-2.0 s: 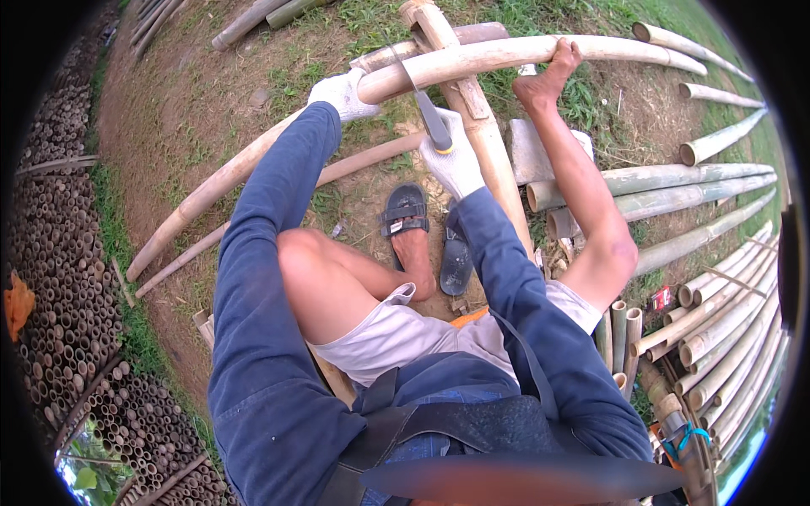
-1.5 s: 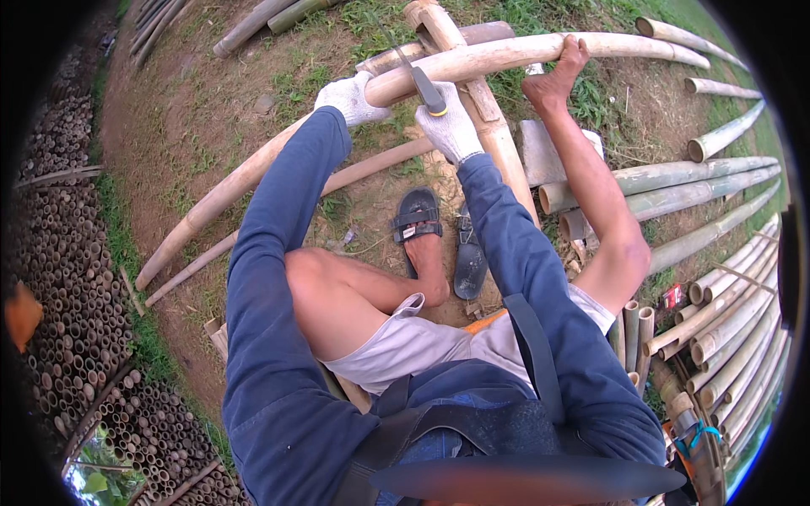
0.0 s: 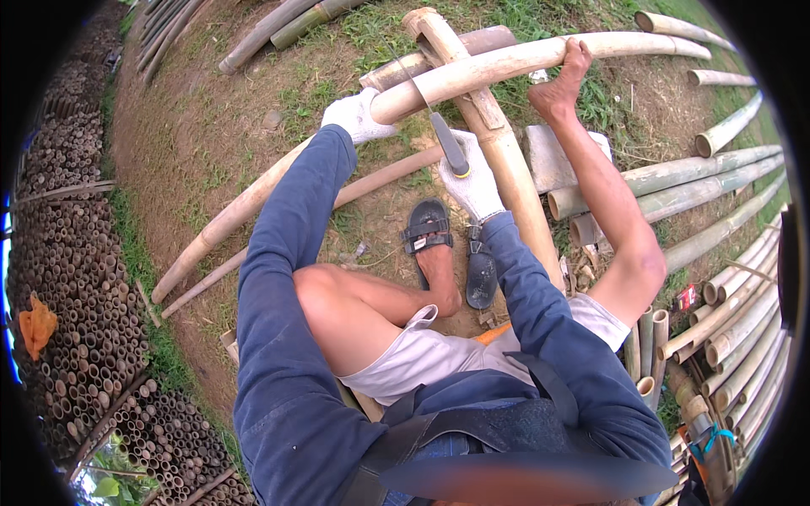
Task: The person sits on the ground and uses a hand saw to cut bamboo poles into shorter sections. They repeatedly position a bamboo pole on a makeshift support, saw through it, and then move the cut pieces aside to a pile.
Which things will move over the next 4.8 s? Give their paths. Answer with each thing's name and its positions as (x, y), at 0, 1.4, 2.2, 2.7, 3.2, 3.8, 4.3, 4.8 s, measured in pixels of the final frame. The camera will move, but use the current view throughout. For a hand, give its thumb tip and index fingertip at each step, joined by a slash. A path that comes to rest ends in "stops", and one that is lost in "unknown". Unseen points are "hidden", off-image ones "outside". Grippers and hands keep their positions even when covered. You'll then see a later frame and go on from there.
hand saw with yellow and black handle: (434, 116) (460, 169) (431, 136) (439, 153) stops
short thick tan bamboo section: (247, 205) (258, 196) (247, 248) (294, 267) (280, 267) (267, 346) (309, 470) (314, 451)
long pale tan bamboo pole: (551, 52) (532, 59) (548, 93) stops
left hand: (393, 131)/(376, 98) (412, 122)/(402, 86) (410, 202)/(411, 148) (263, 250)/(242, 263) (215, 272)/(231, 252) (238, 383)/(236, 355) (323, 499)/(324, 488) (320, 444)/(295, 452)
right hand: (441, 164)/(450, 134) (472, 221)/(479, 183) (444, 208)/(446, 175) (421, 211)/(427, 185) (521, 148)/(511, 98) (514, 40)/(513, 31) (179, 321)/(186, 298) (229, 358)/(237, 348)

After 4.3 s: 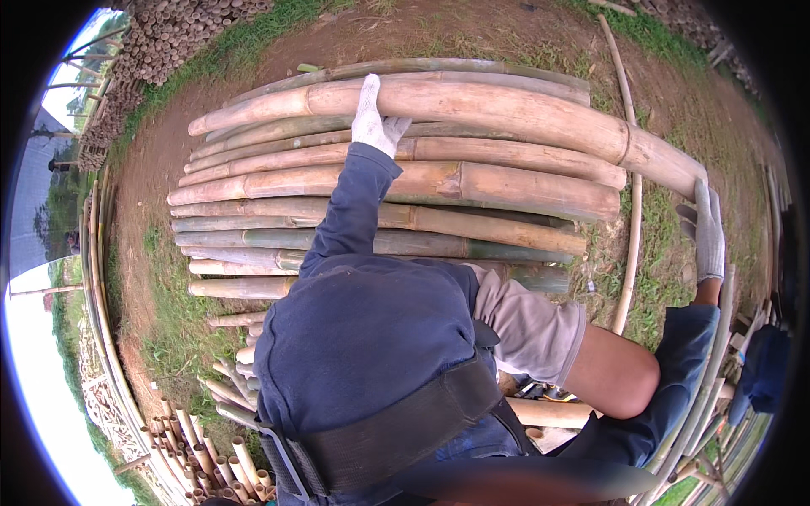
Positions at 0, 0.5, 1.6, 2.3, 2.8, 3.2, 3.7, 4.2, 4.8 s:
short thick tan bamboo section: (449, 104) (462, 121) (415, 57) hidden hidden hidden hidden hidden hidden
long pale tan bamboo pole: (619, 482) (619, 482) (619, 482) (619, 482) outside outside (568, 487) outside outside
left hand: (372, 81)/(375, 82) (476, 143)/(464, 89) (463, 66)/(441, 46) (642, 346)/(664, 354) (616, 394)/(635, 400) (621, 394)/(641, 398) (678, 334)/(696, 331) (685, 252)/(697, 246) (736, 274)/(736, 289)
right hand: (702, 184)/(694, 181) (651, 182)/(635, 172) outside (531, 398)/(532, 398) (521, 416)/(521, 406) (559, 471)/(568, 456) (580, 440)/(602, 432) (565, 480)/(582, 476) outside

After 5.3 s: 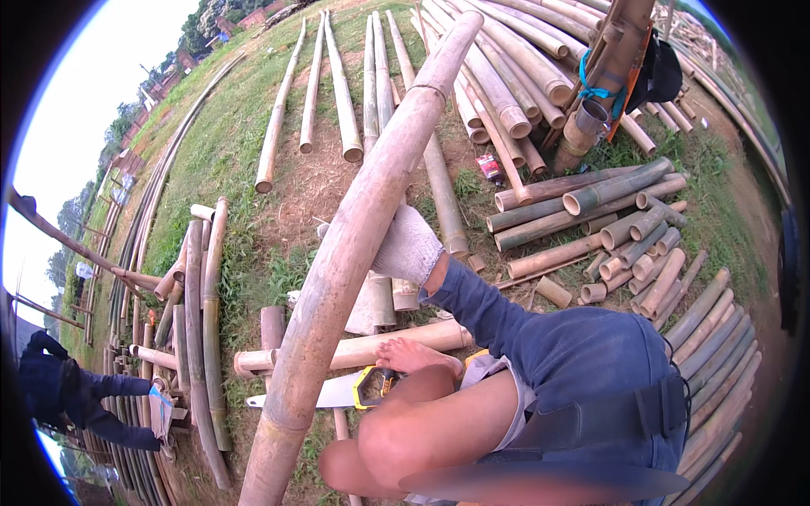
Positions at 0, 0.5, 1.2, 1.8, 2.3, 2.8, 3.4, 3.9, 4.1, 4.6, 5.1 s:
long pale tan bamboo pole: (361, 221) (382, 168) (467, 80) (488, 58) (497, 63) (471, 66) (472, 76) stops
long green bamboo pole: (371, 114) (371, 114) (371, 114) (371, 114) (371, 114) (371, 114) (371, 114) (371, 114) (371, 114) (371, 114) (355, 144)
left hand: outside (302, 417)/(252, 402) (365, 370)/(308, 318) (340, 383)/(298, 348) (350, 396)/(317, 362) (351, 409)/(324, 379) (349, 414)/(325, 387) (353, 407)/(330, 383) (358, 406)/(339, 384) (379, 306)/(358, 288) (395, 290)/(378, 289)
right hand: (352, 243)/(338, 225) (429, 134)/(395, 145) (503, 116)/(451, 137) (509, 106)/(519, 89) (511, 101)/(537, 91) (496, 138)/(488, 115) (480, 141)/(477, 114) (446, 273)/(442, 249) (439, 230)/(452, 213) (441, 238)/(450, 212) (442, 240)/(451, 213)

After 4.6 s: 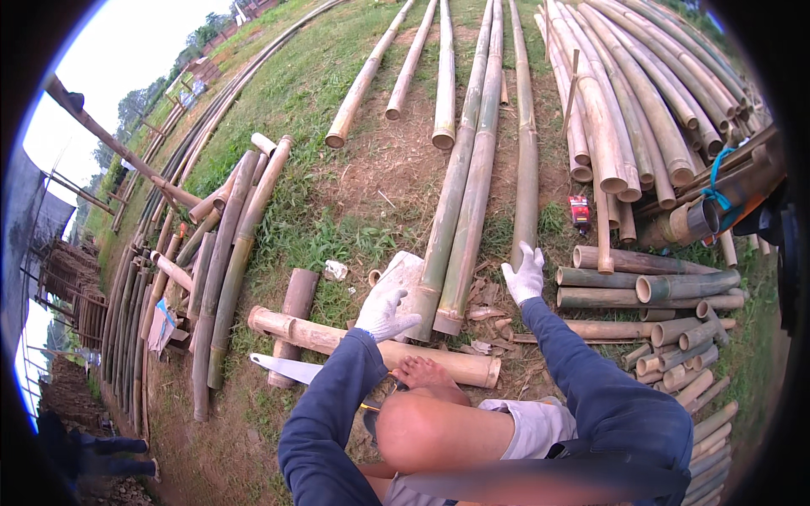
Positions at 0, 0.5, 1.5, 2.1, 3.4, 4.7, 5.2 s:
long green bamboo pole: (456, 171) (460, 150) (388, 144) (314, 265) (370, 270) (361, 276) (353, 331)
left hand: (419, 320)/(403, 291) (440, 302)/(422, 291) (322, 277)/(295, 252) (341, 358)/(315, 327) (304, 501)/(279, 497) (303, 476)/(278, 463) (336, 420)/(315, 402)
right hand: (505, 266)/(524, 242) (506, 268)/(525, 244) (506, 266)/(525, 242) (513, 254)/(532, 230) (516, 260)/(532, 234) (515, 267)/(531, 239) (387, 193)/(411, 203)

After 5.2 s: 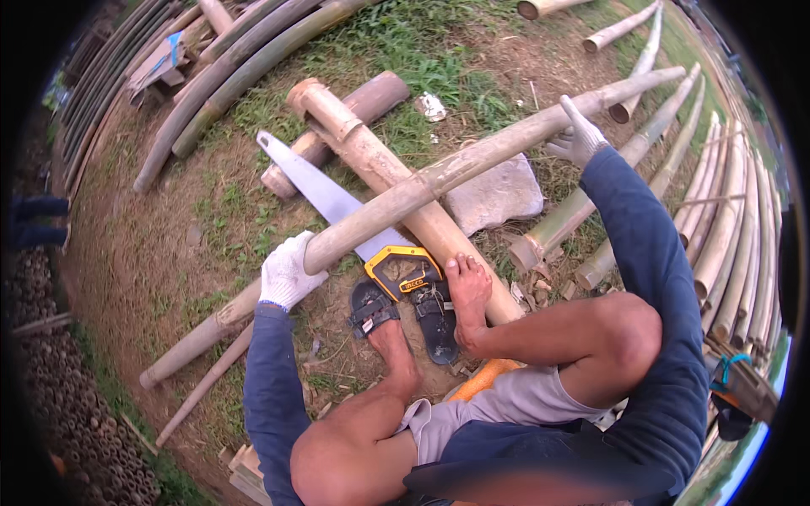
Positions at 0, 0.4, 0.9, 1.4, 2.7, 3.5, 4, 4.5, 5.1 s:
long green bamboo pole: (424, 186) (338, 235) (298, 197) (368, 132) stops
thin tan bamboo measuring stick: (228, 358) (228, 358) (228, 358) (253, 332) (219, 353) (239, 256) (231, 270) (220, 290) (209, 303)
left hand: (324, 273)/(313, 237) (297, 283)/(283, 257) (228, 319)/(201, 319) (309, 299)/(289, 278) (298, 293)/(288, 262) (260, 256)/(242, 228) (275, 247)/(252, 223) (278, 238)/(260, 221) (289, 225)/(263, 215)
right hand: (567, 101)/(557, 122) (536, 86)/(519, 105) (433, 137)/(422, 127) (413, 258)/(390, 236) (360, 252)/(318, 232) (355, 177)/(331, 151) (404, 304)/(390, 286) (407, 300)/(402, 283) (414, 296)/(402, 279)

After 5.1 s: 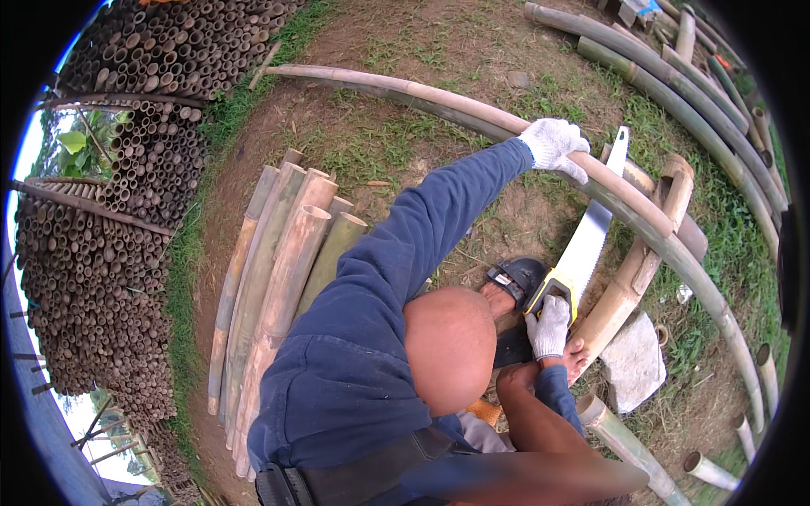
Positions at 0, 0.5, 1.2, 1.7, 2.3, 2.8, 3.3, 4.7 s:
thin tan bamboo measuring stick: (487, 114) (488, 112) (499, 108) (494, 110) (493, 111) (541, 139) (520, 133) (502, 108)
left hand: (586, 186)/(581, 155) (580, 175)/(575, 151) (590, 179)/(582, 152) (586, 178)/(576, 152) (583, 182)/(574, 154) (572, 174)/(572, 151) (556, 185)/(574, 154) (553, 144)/(566, 131)
right hand: (530, 315)/(545, 300) (530, 316)/(544, 299) (530, 317)/(545, 299) (529, 317)/(544, 299) (530, 315)/(544, 300) (521, 330)/(535, 321) (522, 323)/(533, 314) (515, 332)/(530, 321)

